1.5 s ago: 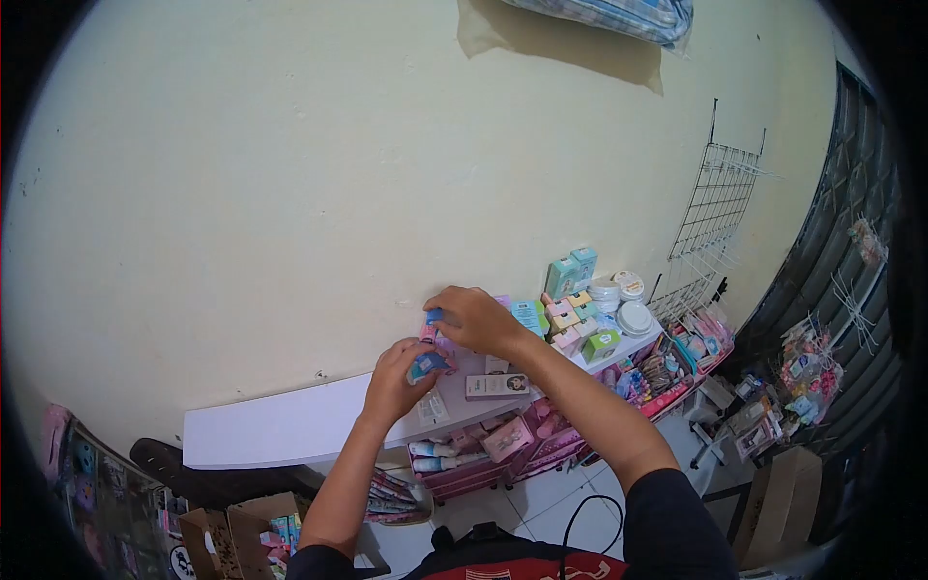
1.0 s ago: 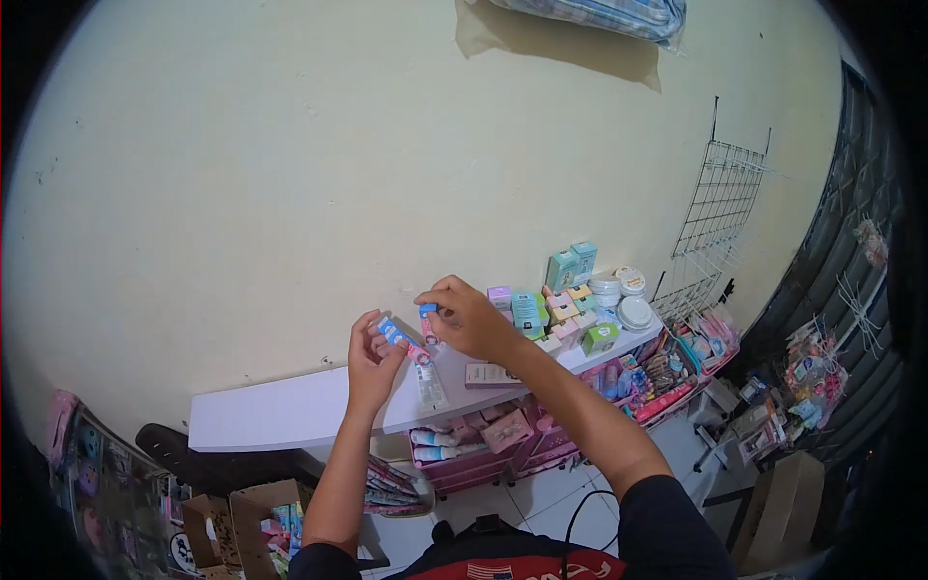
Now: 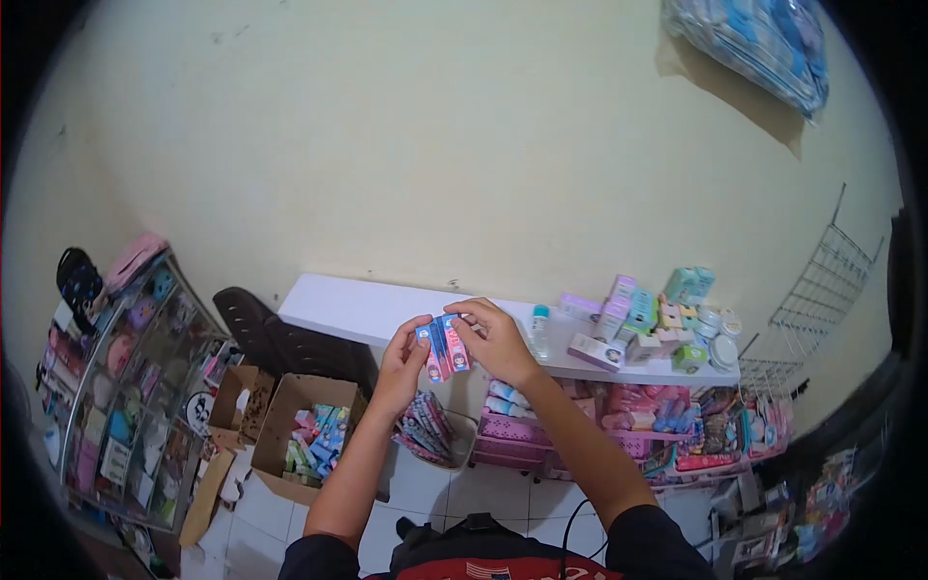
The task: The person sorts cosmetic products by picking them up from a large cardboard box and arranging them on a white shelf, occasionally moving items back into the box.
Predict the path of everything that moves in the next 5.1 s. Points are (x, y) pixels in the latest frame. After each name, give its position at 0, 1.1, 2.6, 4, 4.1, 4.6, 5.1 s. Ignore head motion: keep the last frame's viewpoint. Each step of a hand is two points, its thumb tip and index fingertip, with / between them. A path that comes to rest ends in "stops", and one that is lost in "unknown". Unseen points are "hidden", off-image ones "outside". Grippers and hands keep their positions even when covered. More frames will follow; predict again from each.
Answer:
blue and pink cosmetic boxes: (434, 351) (242, 416) (334, 466) (326, 464) stops
blue and pink cosmetic box: (457, 344) (277, 408) (352, 467) hidden hidden hidden hidden
left hand: (426, 339)/(429, 318) (244, 412)/(246, 398) (329, 462)/(329, 458) (300, 437)/(300, 429) (299, 431)/(299, 422) (320, 410)/(325, 397) (444, 407)/(452, 390)
right hand: (457, 324)/(446, 312) (278, 392)/(273, 388) (342, 456)/(341, 457) (330, 414)/(328, 412) (339, 414)/(338, 411) (376, 412)/(377, 405) (525, 425)/(523, 413)

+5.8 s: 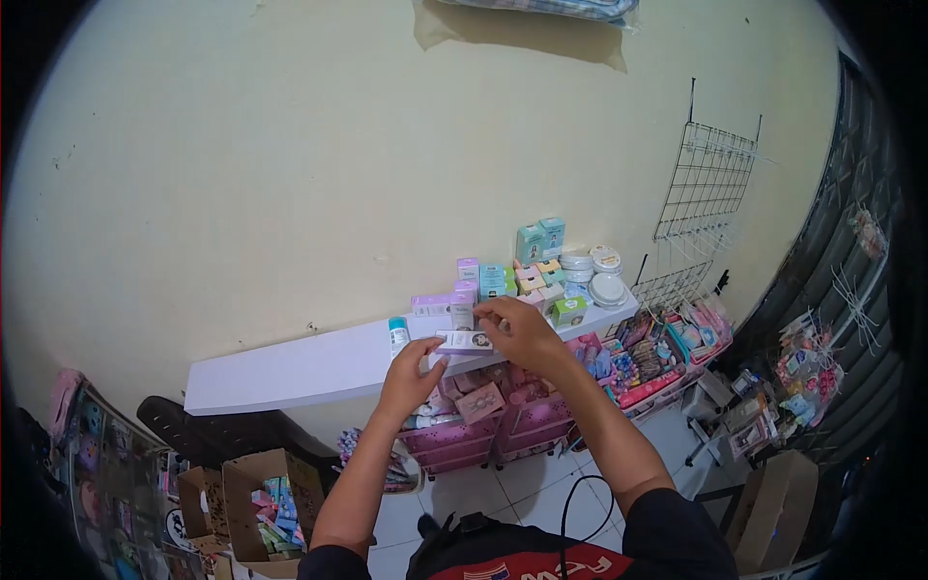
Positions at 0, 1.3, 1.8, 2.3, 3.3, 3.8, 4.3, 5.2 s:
white and lilac box: (464, 342) (368, 391) (248, 480) (215, 510) (277, 485) hidden hidden hidden
white and lilac box: (461, 312) (419, 362) (301, 459) (240, 488) (280, 479) hidden hidden hidden
left hand: (445, 363)/(439, 342) (353, 375)/(343, 354) (233, 475)/(222, 461) (202, 503)/(195, 495) (268, 484)/(266, 477) (267, 481)/(262, 470) (261, 486)/(261, 480) (374, 382)/(375, 370)
right hand: (483, 324)/(478, 310) (418, 359)/(413, 337) (289, 456)/(277, 439) (226, 484)/(220, 472) (271, 475)/(269, 467) (277, 475)/(274, 468) (272, 475)/(272, 470) (439, 384)/(438, 369)

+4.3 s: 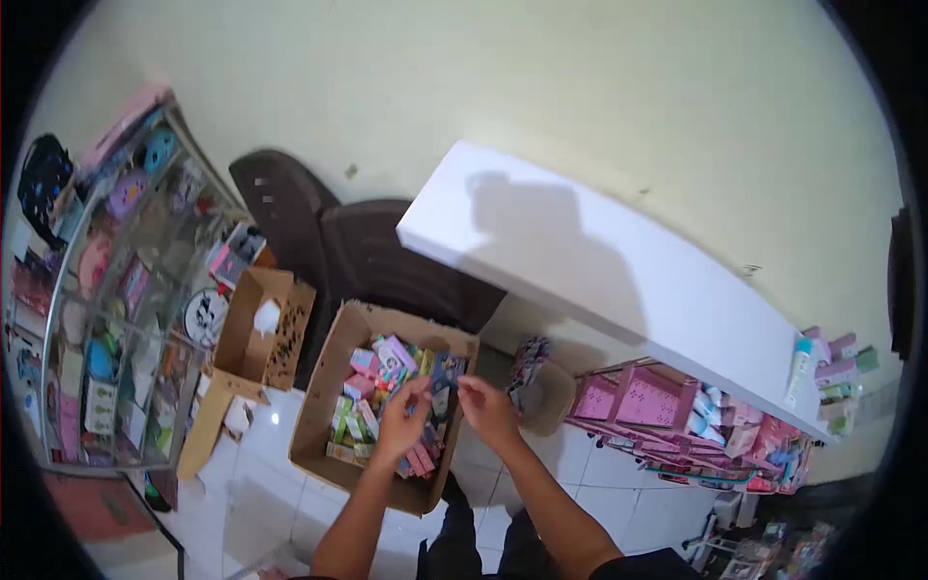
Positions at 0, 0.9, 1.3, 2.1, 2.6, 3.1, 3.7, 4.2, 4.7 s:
white and lilac box: (819, 348) (819, 348) (820, 352) (841, 356) (844, 393) (720, 489) (362, 402) (368, 364) (374, 360)
white and lilac box: (835, 373) (835, 373) (837, 374) (828, 364) (838, 401) (737, 434) (441, 390) (393, 355) (394, 359)
left hand: (427, 396)/(426, 382) (809, 428)/(810, 409) (824, 364)/(832, 345) (849, 366)/(861, 336) (859, 394)/(867, 359) (753, 483)/(761, 433) (364, 394)/(357, 368) (370, 360)/(364, 345) (380, 361)/(371, 349)
right hand: (461, 391)/(462, 380) (820, 455)/(826, 439) (862, 396)/(872, 380) (849, 382)/(858, 368) (865, 420)/(877, 390) (786, 448)/(798, 410) (439, 382)/(431, 353) (387, 350)/(381, 337) (390, 354)/(383, 347)

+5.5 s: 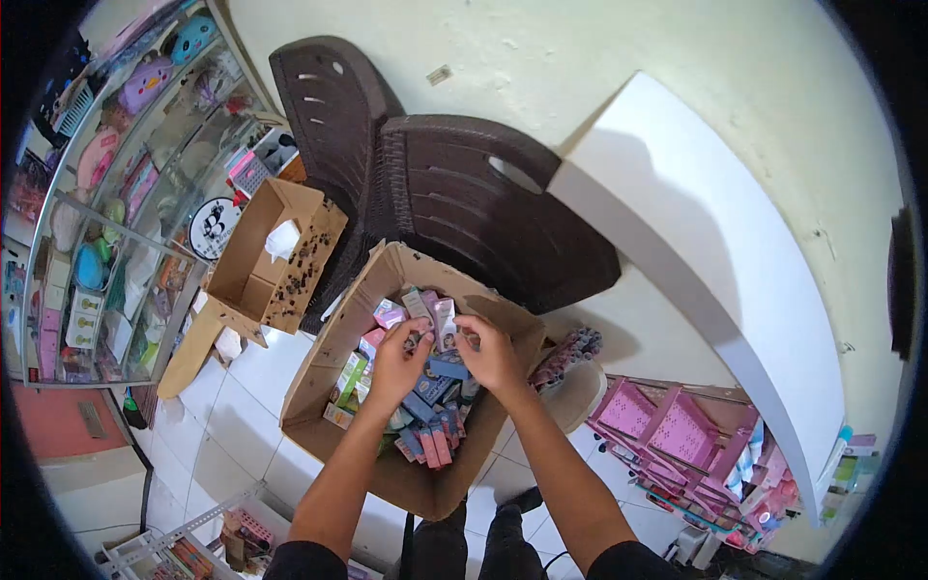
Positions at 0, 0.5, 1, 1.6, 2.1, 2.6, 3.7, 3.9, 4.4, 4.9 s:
white and lilac box: (861, 444) (861, 444) (861, 444) (861, 444) (861, 444) (859, 448) hidden hidden hidden outside
white tube with turquoise cap: (834, 458) (834, 458) (834, 458) (834, 458) (834, 458) (834, 458) (834, 458) (831, 464) (831, 451) (758, 530)
left hand: (429, 338)/(425, 322) (531, 448)/(527, 423) (737, 542)/(745, 522) unknown
right hand: (457, 339)/(457, 321) (621, 454)/(624, 430) (772, 549)/(780, 532) unknown

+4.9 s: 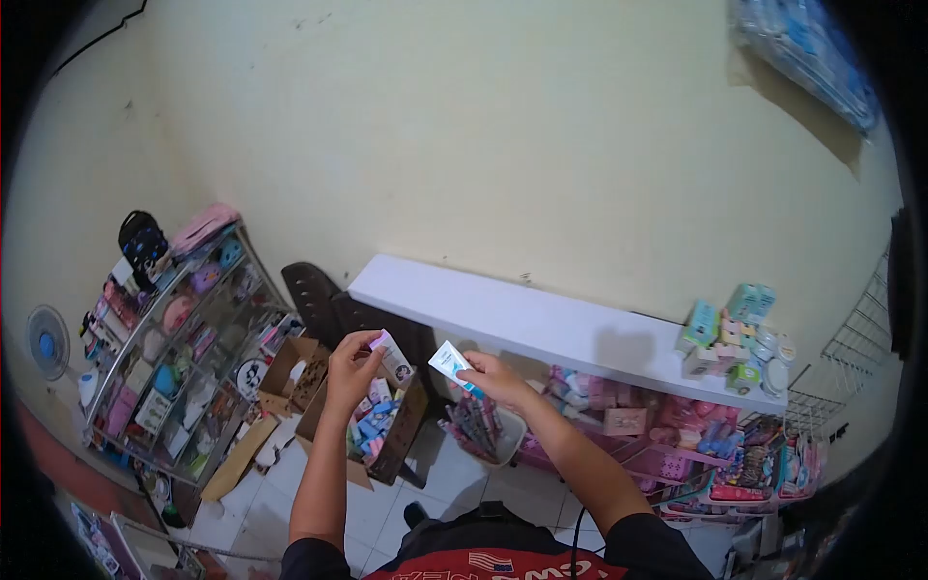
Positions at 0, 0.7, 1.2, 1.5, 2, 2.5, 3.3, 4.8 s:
white and lilac box: (392, 357) (320, 375) (359, 386) (371, 393) (370, 390) hidden hidden hidden
white tube with turquoise cap: (457, 368) (389, 375) (396, 407) (401, 427) (394, 418) stops
left hand: (381, 347)/(378, 333) (315, 370)/(315, 360) (354, 384)/(356, 375) (365, 390)/(369, 382) (366, 384)/(368, 377) (357, 379)/(359, 372) (499, 434)/(507, 420) (743, 305)/(747, 286)
right hand: (458, 370)/(450, 367) (381, 370)/(387, 366) (390, 403)/(395, 398) (398, 418)/(399, 418) (394, 404)/(395, 405) (384, 388)/(389, 383) (555, 459)/(564, 445) (766, 322)/(771, 308)

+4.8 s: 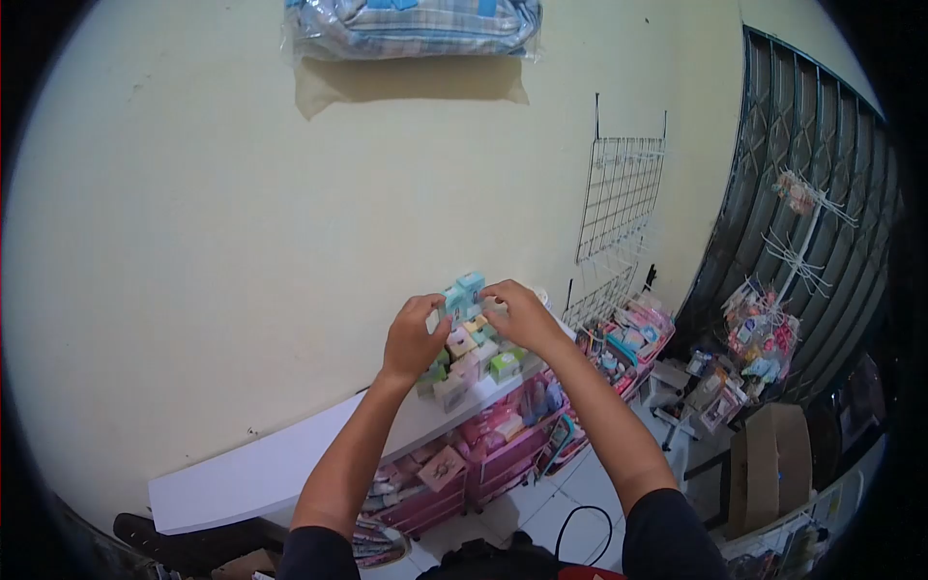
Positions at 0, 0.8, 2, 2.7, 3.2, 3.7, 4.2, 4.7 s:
mint green box: (454, 303) (453, 305) outside outside outside outside outside outside
light blue box: (473, 290) (478, 292) outside outside outside outside outside outside
left hand: (449, 318)/(441, 298) (449, 315)/(432, 298) outside outside outside outside outside outside
right hand: (486, 312)/(484, 294) (478, 298)/(474, 272) outside/(210, 564) outside outside/(222, 579) outside outside outside

